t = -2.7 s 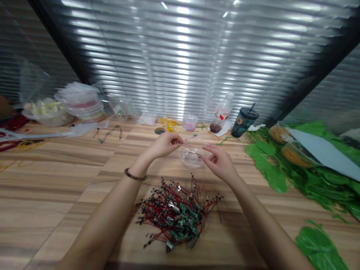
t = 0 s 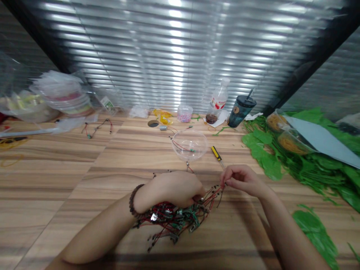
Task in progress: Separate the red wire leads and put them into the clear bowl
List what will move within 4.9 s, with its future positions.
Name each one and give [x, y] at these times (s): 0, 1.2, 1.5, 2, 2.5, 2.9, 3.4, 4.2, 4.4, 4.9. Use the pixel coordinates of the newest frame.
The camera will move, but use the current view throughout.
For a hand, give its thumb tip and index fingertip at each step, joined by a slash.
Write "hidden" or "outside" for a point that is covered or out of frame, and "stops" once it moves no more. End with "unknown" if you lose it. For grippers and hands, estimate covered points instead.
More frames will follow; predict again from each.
red wire lead with small green board: [214, 194] [215, 169] [215, 167] [218, 173] [217, 181] [186, 133] [191, 142] [187, 146] stops
left hand: [192, 201]/[196, 201] [199, 187]/[187, 190] [202, 170]/[198, 161] [218, 187]/[218, 179] [221, 186]/[217, 192] [185, 124]/[182, 128] [188, 133]/[186, 137] [197, 177]/[198, 180] [195, 191]/[199, 192] [192, 205]/[192, 208]
right hand: [225, 183]/[227, 186] [233, 171]/[233, 169] [234, 168]/[233, 167] [226, 169]/[226, 172] [225, 178]/[220, 170] [229, 156]/[227, 158] [223, 159]/[220, 162] [215, 193]/[213, 189] [221, 196]/[217, 194] [228, 177]/[225, 175]

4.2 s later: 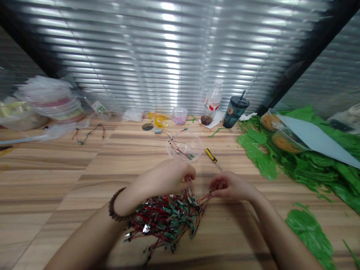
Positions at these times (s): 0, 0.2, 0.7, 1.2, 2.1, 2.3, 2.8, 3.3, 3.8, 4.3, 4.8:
red wire lead with small green board: [205, 200] [205, 201] [209, 195] [206, 181] [210, 173] [206, 177] [203, 172] [203, 175] [205, 176] [205, 178] [204, 174]
left hand: [191, 181]/[193, 184] [190, 196]/[194, 197] [187, 210]/[188, 214] unknown
right hand: [211, 196]/[209, 192] [217, 200]/[214, 198] [224, 180]/[220, 178] [219, 175]/[219, 171] [224, 163]/[224, 160] [220, 170]/[213, 160] [204, 183]/[205, 169] [211, 180]/[206, 176] [211, 182]/[210, 178] [211, 181]/[207, 180] [212, 173]/[208, 173]

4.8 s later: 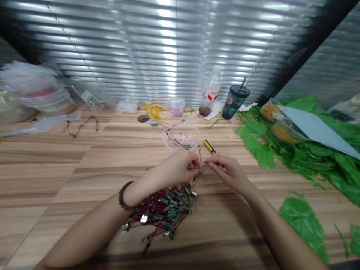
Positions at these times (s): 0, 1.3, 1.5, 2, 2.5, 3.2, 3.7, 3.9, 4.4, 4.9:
red wire lead with small green board: [201, 165] [202, 166] [201, 168] [198, 176] [200, 176] [204, 164] [204, 169] stops
left hand: [197, 169]/[199, 171] [200, 165]/[203, 167] [201, 172]/[201, 169] [198, 176]/[200, 168] [200, 183]/[202, 173] [203, 164]/[200, 160] [207, 168]/[204, 165] [208, 179]/[206, 163] [208, 174]/[207, 164] [208, 174]/[206, 167]
right hand: [210, 165]/[205, 164] [205, 166]/[203, 165] [205, 169]/[203, 166] [199, 190]/[199, 186] [198, 182]/[199, 185] [215, 168]/[211, 164] [208, 184]/[207, 176] [209, 182]/[210, 179] [210, 178]/[212, 174] [208, 182]/[208, 176]

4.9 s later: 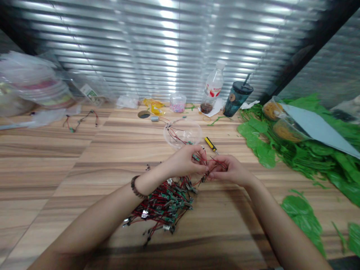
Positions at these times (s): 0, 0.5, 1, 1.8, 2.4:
red wire lead with small green board: [205, 165] [205, 165] [204, 168] [206, 162] [195, 140]
left hand: [209, 171]/[207, 163] [208, 174]/[206, 162] [205, 175]/[206, 166] [205, 169]/[204, 161] [190, 137]/[189, 134]
right hand: [209, 179]/[209, 173] [209, 179]/[210, 171] [209, 178]/[210, 171] [212, 171]/[212, 166] [210, 166]/[206, 152]

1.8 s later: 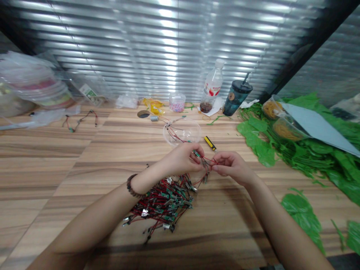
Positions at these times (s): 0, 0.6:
red wire lead with small green board: [205, 161] [194, 139]
left hand: [205, 168]/[204, 160] [189, 136]/[188, 134]
right hand: [211, 169]/[212, 165] [210, 165]/[205, 151]

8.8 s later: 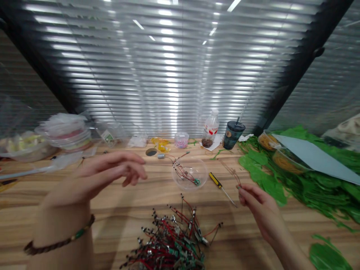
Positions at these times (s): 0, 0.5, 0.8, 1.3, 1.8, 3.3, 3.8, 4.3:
red wire lead with small green board: [234, 175] [184, 163] [187, 167] [187, 171] [188, 177] stops
red wire lead with small green board: hidden hidden hidden hidden hidden hidden [192, 218] [205, 198]
left hand: [141, 167]/[151, 162] [176, 155]/[176, 154] [178, 160]/[176, 157] [182, 165]/[180, 162] [178, 166]/[178, 163] [185, 205]/[191, 207] [179, 202]/[186, 205] unknown
right hand: [239, 190]/[239, 187] [194, 174]/[194, 173] [198, 175]/[198, 176] [198, 179]/[196, 176] [205, 174]/[204, 173] [223, 221]/[215, 220] [202, 231]/[202, 236] [222, 205]/[221, 209]

